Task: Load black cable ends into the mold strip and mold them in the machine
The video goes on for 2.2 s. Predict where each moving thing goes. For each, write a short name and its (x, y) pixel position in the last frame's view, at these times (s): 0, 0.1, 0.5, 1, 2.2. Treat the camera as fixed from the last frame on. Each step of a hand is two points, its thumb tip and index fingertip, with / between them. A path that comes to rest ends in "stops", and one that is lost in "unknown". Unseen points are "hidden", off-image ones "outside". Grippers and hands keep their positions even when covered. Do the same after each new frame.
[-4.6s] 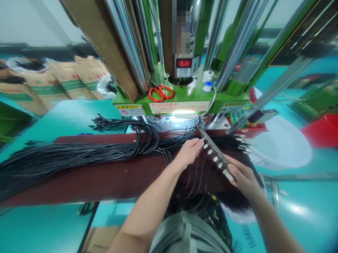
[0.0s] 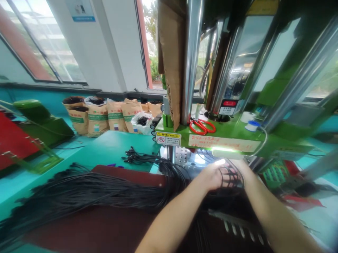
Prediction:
metal mold strip: hidden hidden (215, 159) (212, 168) (220, 178)
bunch of black cables with molded ends: (228, 176) (232, 180) (226, 195) (214, 233) (172, 170)
left hand: (223, 159)/(230, 167) (226, 163)/(235, 171) (230, 187)/(234, 195) (233, 247)/outside (147, 151)/(154, 159)

